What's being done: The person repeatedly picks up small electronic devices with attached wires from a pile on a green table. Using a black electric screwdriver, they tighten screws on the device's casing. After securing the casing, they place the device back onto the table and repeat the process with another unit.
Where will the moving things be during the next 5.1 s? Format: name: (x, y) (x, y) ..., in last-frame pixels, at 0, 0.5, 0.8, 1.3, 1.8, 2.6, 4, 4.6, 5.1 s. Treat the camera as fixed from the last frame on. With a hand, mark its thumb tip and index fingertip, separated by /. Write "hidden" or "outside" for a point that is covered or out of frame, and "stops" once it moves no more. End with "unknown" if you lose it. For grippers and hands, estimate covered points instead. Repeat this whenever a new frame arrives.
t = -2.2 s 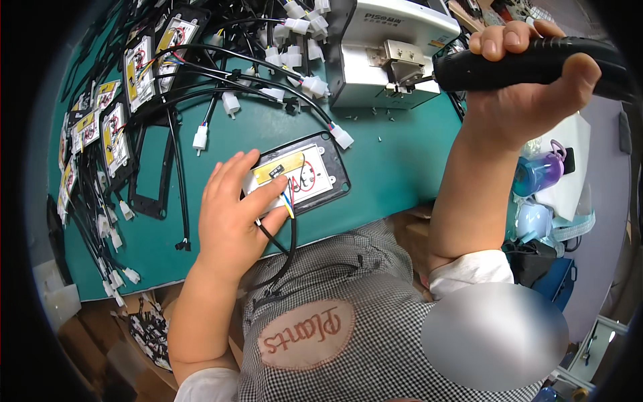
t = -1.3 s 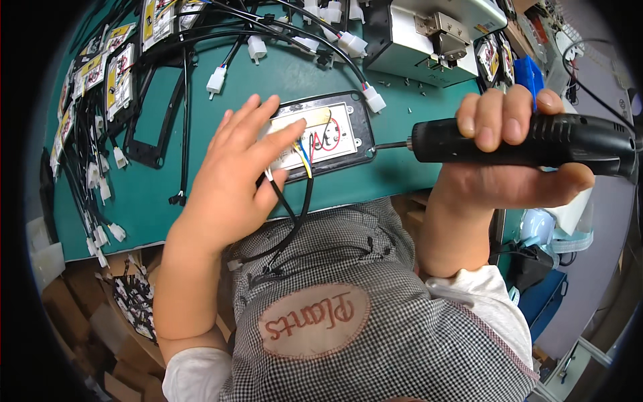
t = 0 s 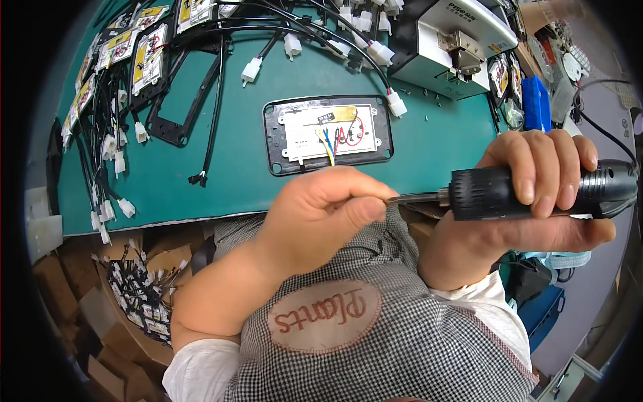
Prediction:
black electric screwdriver: (537, 191) (533, 202) (521, 186) (492, 144) (502, 118) (565, 96) (356, 118) (425, 70) (542, 101)
wired white module in black casing: (329, 134) (329, 134) (329, 134) (331, 129) (333, 129) (340, 131) (305, 125) (314, 132) hidden
left hand: (377, 202)/(385, 192) (387, 210)/(390, 226) (327, 169)/(342, 135) (299, 157)/(307, 130) (302, 158)/(308, 128) (298, 161)/(304, 129) (300, 157)/(299, 102) (298, 163)/(304, 122) unknown
right hand: (603, 244)/(593, 168) (602, 251)/(593, 174) (578, 264)/(571, 155) (523, 225)/(479, 93) (553, 176)/(500, 81) (615, 140)/(580, 72) (410, 243)/(305, 70) (490, 124)/(393, 37) (612, 162)/(556, 51)

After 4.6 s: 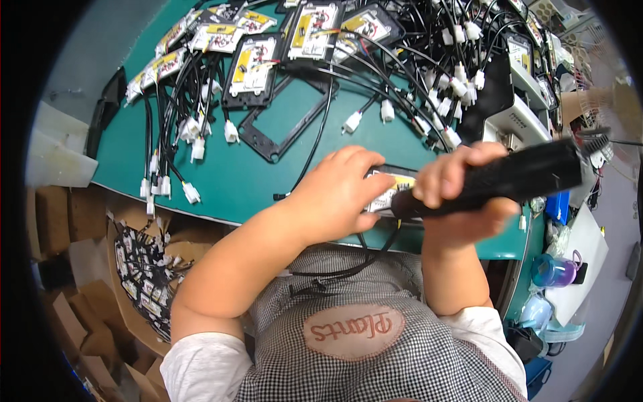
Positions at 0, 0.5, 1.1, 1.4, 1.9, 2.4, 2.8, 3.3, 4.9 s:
black electric screwdriver: (492, 181) (552, 205) (513, 170) (514, 167) (501, 165) (505, 170) (514, 169) stops
black plastic casing frame: hidden hidden hidden outside outside (327, 100) (371, 190) (367, 186) (381, 200)
right hand: (519, 220)/(478, 151) (592, 244)/(570, 174) (534, 197)/(491, 160) (533, 195)/(492, 160) (530, 184)/(490, 148) (544, 170)/(507, 139) (552, 170)/(526, 137) (558, 174)/(527, 139) (554, 175)/(519, 140)

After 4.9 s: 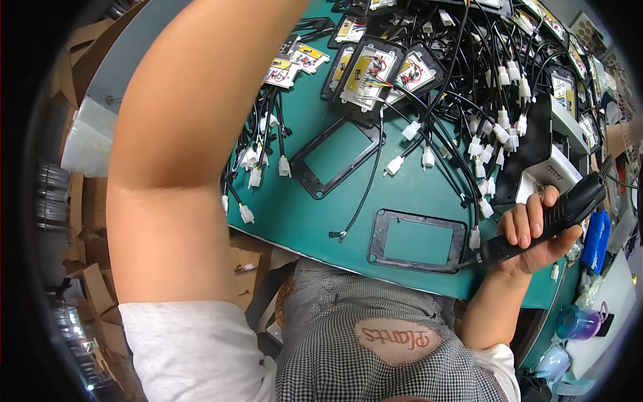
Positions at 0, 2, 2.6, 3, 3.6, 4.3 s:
black electric screwdriver: (545, 221) (575, 273) (584, 267) (603, 251) (598, 249) (565, 252)
left hand: outside (408, 261)/(434, 218) (419, 260)/(436, 235) (426, 259)/(446, 235) stops
right hand: (581, 231)/(550, 194) (605, 312)/(601, 250) (609, 322)/(615, 253) (618, 300)/(621, 227) (624, 292)/(620, 226) (592, 308)/(578, 223)

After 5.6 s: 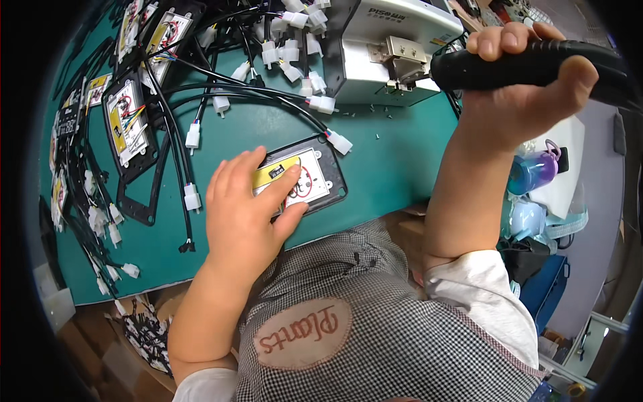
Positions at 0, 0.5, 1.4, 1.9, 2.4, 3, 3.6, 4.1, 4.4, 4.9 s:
black electric screwdriver: (532, 68) (468, 141) (501, 122) (519, 70) (360, 230) (246, 267) (361, 187) (491, 147) (434, 101) (413, 89)
black plastic casing frame: (296, 181) (296, 181) (296, 181) (296, 181) (296, 181) (290, 159) (298, 168) hidden hidden hidden
white and yellow module with cables: (290, 182) (293, 180) (292, 180) (293, 180) (284, 189) (266, 183) (282, 186) hidden hidden hidden
black plastic casing frame: hidden hidden hidden hidden hidden hidden hidden hidden (81, 63) (97, 61)
left hand: (292, 209)/(294, 170) (293, 205)/(295, 168) (295, 205)/(295, 169) (293, 208)/(293, 170) (255, 225)/(249, 181) (269, 220)/(250, 182) (272, 214)/(259, 159) unknown
right hand: (598, 104)/(541, 33) (547, 202)/(458, 86) (573, 174)/(505, 75) (585, 97)/(521, 31) (474, 337)/(355, 209) (321, 354)/(205, 219) (439, 266)/(319, 142) (580, 208)/(502, 91) (514, 146)/(408, 80) (483, 128)/(388, 79)

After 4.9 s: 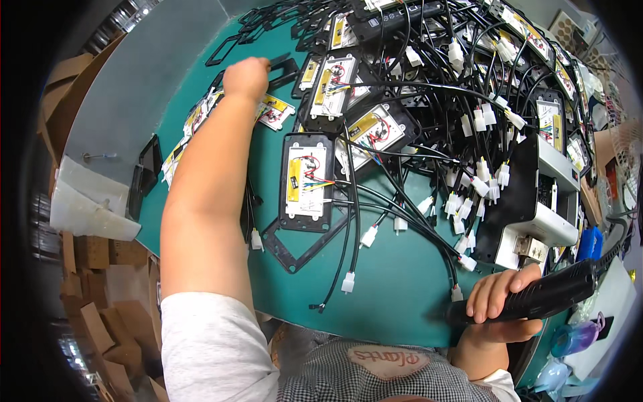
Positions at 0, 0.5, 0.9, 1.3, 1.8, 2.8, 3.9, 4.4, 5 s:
black electric screwdriver: (525, 297) (531, 306) (536, 297) (533, 293) (532, 291) (551, 330) (581, 294) (581, 292) (524, 310)
black plastic casing frame: (279, 72) (372, 241) (405, 281) (414, 284) stops
white and yellow module with cables: hidden (187, 168) (187, 168) (189, 161) (81, 168) (411, 298) (421, 296) stops
left hand: (268, 71)/(267, 63) (379, 301)/(404, 285) (405, 338)/(425, 316) (195, 174)/(190, 137) (101, 172)/(87, 147) (402, 309)/(418, 294) (406, 311)/(426, 295) stops
right hand: (541, 332)/(518, 282) (568, 326)/(547, 283) (572, 312)/(555, 272) (567, 309)/(548, 267) (568, 305)/(546, 264) (574, 366)/(576, 313) (603, 332)/(606, 267) (610, 322)/(601, 263) (516, 341)/(508, 273)

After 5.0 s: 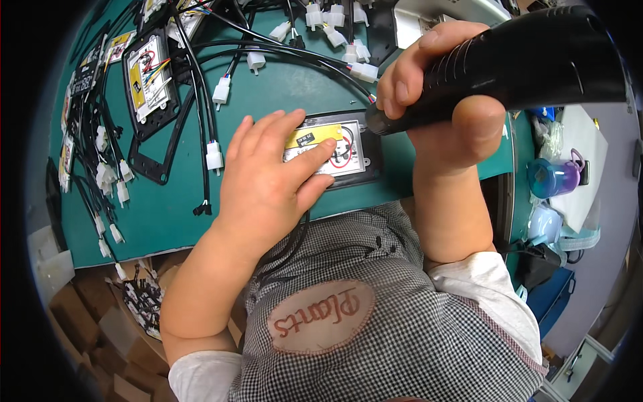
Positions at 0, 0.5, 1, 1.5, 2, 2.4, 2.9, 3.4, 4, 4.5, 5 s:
black electric screwdriver: (487, 72) (489, 59) (542, 89) (564, 59) (506, 150) (494, 141) (505, 161) (523, 184) (537, 208) (533, 205) (504, 192)
white and yellow module with cables: (323, 151) (321, 150) (324, 150) (325, 150) (324, 152) (321, 152) (323, 151) (304, 158) (304, 158) (304, 158) (317, 156)
left hand: (319, 180)/(329, 146) (320, 180)/(327, 146) (319, 178)/(327, 143) (319, 180)/(326, 144) (320, 176)/(328, 144) (322, 177)/(331, 146) (321, 177)/(328, 145) (371, 192)/(364, 162) (367, 204)/(374, 198) (382, 214)/(382, 212) (310, 180)/(315, 150)
right hand: (509, 133)/(421, 33) (464, 149)/(386, 39) (550, 111)/(489, 43) (607, 80)/(560, 22) (553, 231)/(480, 96) (503, 245)/(431, 111) (548, 240)/(510, 116) (584, 275)/(576, 159) (597, 278)/(599, 187) (598, 260)/(591, 179) (554, 280)/(543, 159)

